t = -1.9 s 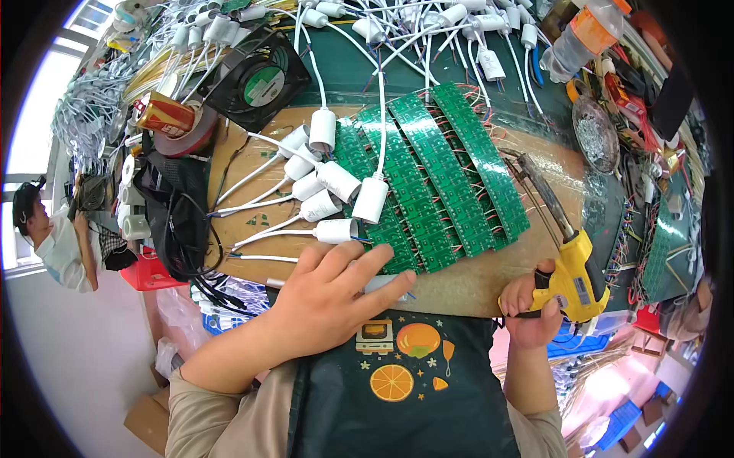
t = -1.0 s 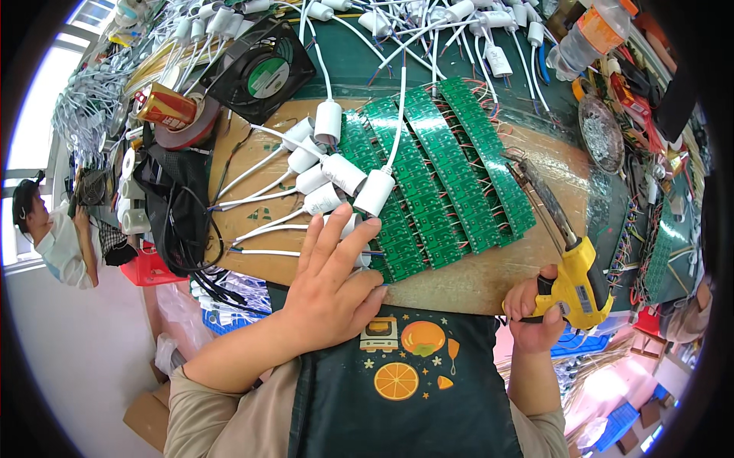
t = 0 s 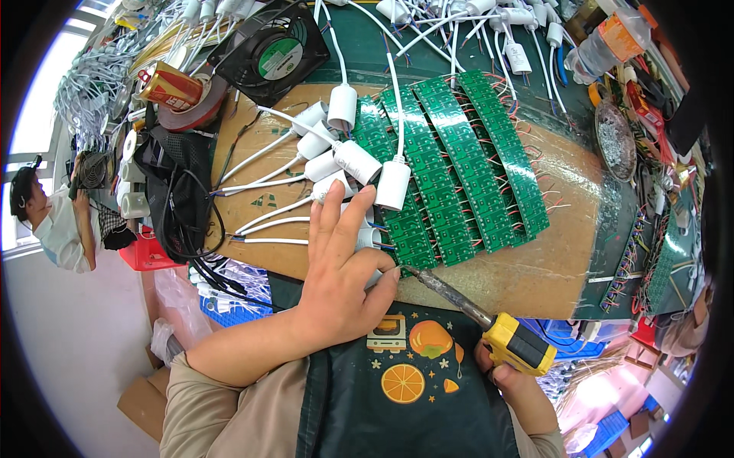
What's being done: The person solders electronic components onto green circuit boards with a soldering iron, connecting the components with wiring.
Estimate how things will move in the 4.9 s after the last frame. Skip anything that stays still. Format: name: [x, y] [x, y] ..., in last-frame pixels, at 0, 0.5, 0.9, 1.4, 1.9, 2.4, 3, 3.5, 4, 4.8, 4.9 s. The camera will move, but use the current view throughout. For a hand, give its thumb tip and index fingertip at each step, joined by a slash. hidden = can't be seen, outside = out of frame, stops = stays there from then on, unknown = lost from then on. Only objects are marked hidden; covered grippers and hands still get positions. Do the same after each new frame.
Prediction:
yellow soldering gun: [502, 333] [500, 331] [506, 330] [506, 330] [501, 329] [499, 328] [598, 279] [608, 253] [603, 246] [600, 241] [598, 240]
green circuit strip with wired white sockets: [381, 187] [381, 187] [381, 187] [381, 187] [381, 187] [381, 187] [381, 187] [381, 187] [368, 181] [236, 165] [157, 78]
white socket with cable: [374, 278] [373, 278] [373, 278] [371, 278] [373, 276] [374, 276] [373, 276] [373, 273] [373, 279] [266, 379] [198, 330]
left hand: [386, 272]/[380, 266] [386, 271]/[381, 267] [387, 271]/[381, 265] [383, 271]/[380, 266] [381, 267]/[380, 262] [381, 267]/[379, 260] [381, 267]/[380, 261] [365, 277]/[351, 236] [305, 214]/[308, 196] [138, 233]/[133, 206] [54, 152]/[50, 123]
right hand: [488, 375]/[486, 357] [487, 372]/[483, 352] [494, 372]/[487, 352] [495, 370]/[487, 347] [490, 369]/[483, 347] [485, 368]/[481, 348] [577, 326]/[568, 268] [595, 289]/[583, 245] [590, 280]/[578, 240] stops

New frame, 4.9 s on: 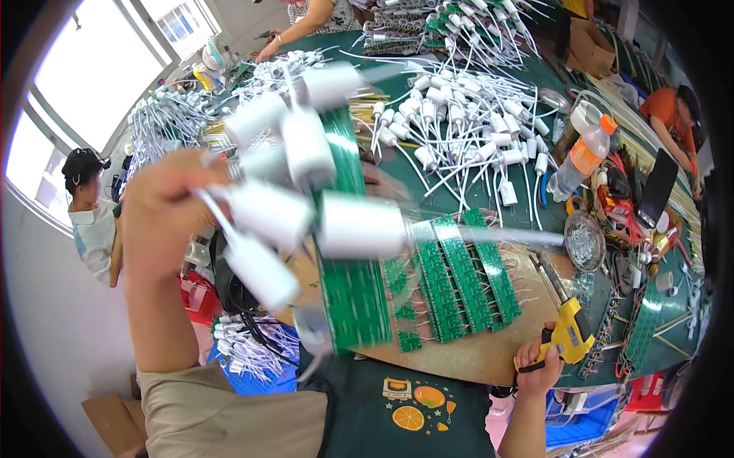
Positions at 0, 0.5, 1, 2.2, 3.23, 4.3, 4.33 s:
yellow soldering gun: [567, 319] [565, 320] [564, 322] [568, 326] [458, 275] [443, 272] [444, 272]
green circuit strip with wired white sockets: [321, 206] [287, 38] [309, 107] stops
white socket with cable: hidden hidden hidden [428, 218] [358, 244] stops
left hand: [221, 201]/[225, 182] [250, 47]/[244, 51] [269, 142]/[265, 130] [415, 224]/[432, 206] [369, 251]/[371, 242] stops
right hand: [555, 346]/[549, 323] [552, 347]/[547, 323] [551, 350]/[545, 326] [555, 354]/[547, 328] [451, 321]/[453, 291] [436, 308]/[441, 299] [436, 308]/[441, 299]

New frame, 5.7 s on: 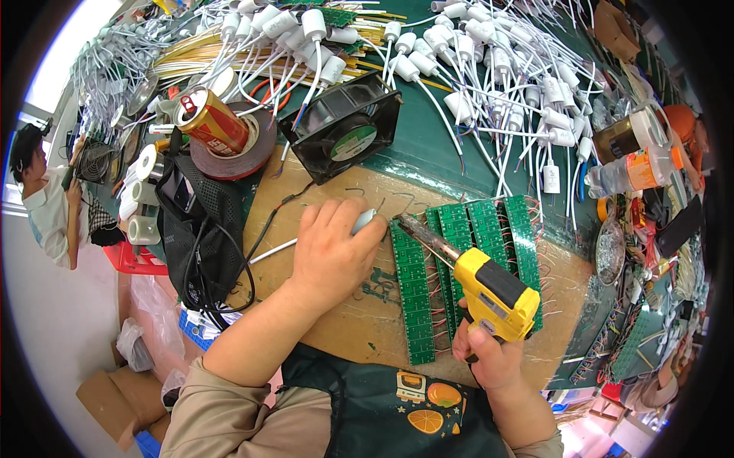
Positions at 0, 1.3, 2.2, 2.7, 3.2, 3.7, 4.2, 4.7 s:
yellow soldering gun: [479, 277] [475, 280] [568, 324] [564, 338] [560, 335] [567, 339] [568, 343] [537, 340]
white socket with cable: hidden hidden hidden hidden hidden [376, 266] [376, 258] [365, 244]
right hand: [471, 331]/[467, 299] [468, 332]/[465, 305] [545, 367]/[541, 321] [545, 370]/[546, 329] [540, 365]/[541, 324] [546, 370]/[547, 327] [544, 373]/[548, 330] [511, 386]/[512, 329]

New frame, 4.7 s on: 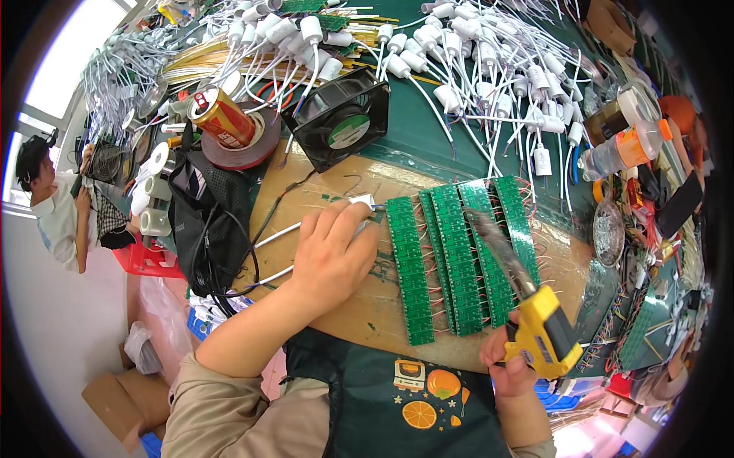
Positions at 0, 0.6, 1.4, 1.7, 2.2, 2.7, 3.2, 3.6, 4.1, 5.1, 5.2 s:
yellow soldering gun: [534, 316] [475, 275] [476, 274] [476, 276] [473, 276] [474, 275] [479, 277] [550, 302] [549, 323] [564, 326] [565, 324]
white socket with cable: hidden hidden hidden hidden hidden hidden hidden hidden hidden [473, 225] [468, 260]
white socket with cable: hidden hidden hidden hidden hidden hidden hidden hidden hidden [515, 244] [483, 294]
left hand: [366, 243]/[373, 231] [372, 229]/[376, 218] unknown
right hand: [511, 363]/[510, 307] [464, 330]/[464, 295] [465, 327]/[463, 296] [464, 328]/[464, 296] [464, 327]/[463, 301] [466, 327]/[464, 300] [472, 328]/[467, 298] [532, 347]/[520, 303] [530, 360]/[528, 315] [542, 357]/[538, 316] [544, 356]/[540, 314]

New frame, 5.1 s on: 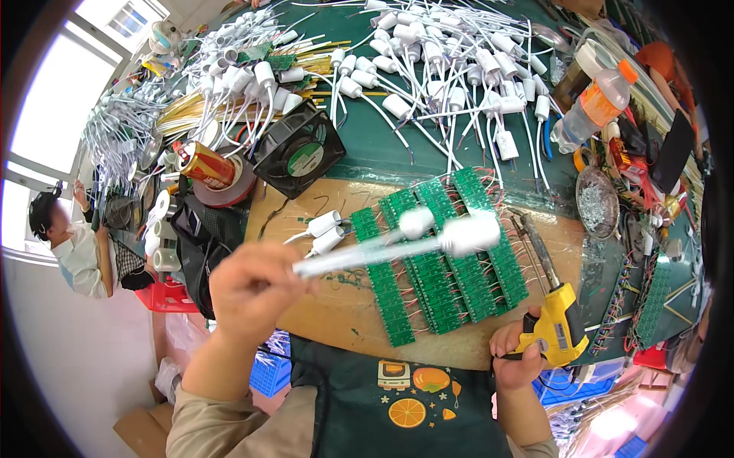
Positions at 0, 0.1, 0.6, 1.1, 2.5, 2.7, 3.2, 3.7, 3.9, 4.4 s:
yellow soldering gun: [557, 310] [557, 308] [554, 306] [554, 307] [451, 285] stops
white socket with cable: [415, 222] [428, 257] [420, 303] [344, 264] [340, 249] stops
white socket with cable: [468, 234] [453, 289] [418, 352] stops
left hand: [303, 279]/[295, 279] [300, 314]/[296, 314] [404, 324]/[406, 294] [347, 286]/[358, 265] [348, 255]/[349, 244] stops
right hand: [534, 347]/[529, 303] [535, 345]/[530, 301] [531, 344]/[528, 299] [531, 346]/[528, 300] [440, 340]/[446, 304] [440, 336]/[445, 308] [439, 337]/[444, 303] [441, 336]/[445, 302] [440, 337]/[445, 304] [440, 337]/[445, 309]

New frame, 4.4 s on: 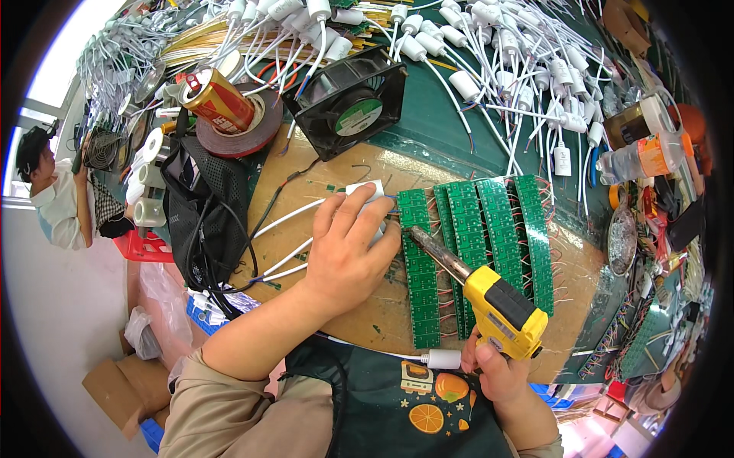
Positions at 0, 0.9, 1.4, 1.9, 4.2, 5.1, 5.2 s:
yellow soldering gun: [487, 294] [560, 317] [565, 327] [549, 323] [485, 318] stops
white socket with cable: [376, 234] [372, 218] [368, 237] [368, 237] hidden hidden hidden
white socket with cable: [444, 358] [444, 358] [418, 323] [388, 281] hidden hidden hidden
left hand: [384, 242]/[392, 228] [381, 240]/[394, 224] [435, 379]/[458, 363] [389, 294]/[402, 274] unknown
right hand: [475, 349]/[475, 317] [541, 370]/[529, 318] [545, 377]/[534, 324] [533, 373]/[519, 323] [468, 370]/[466, 329] stops

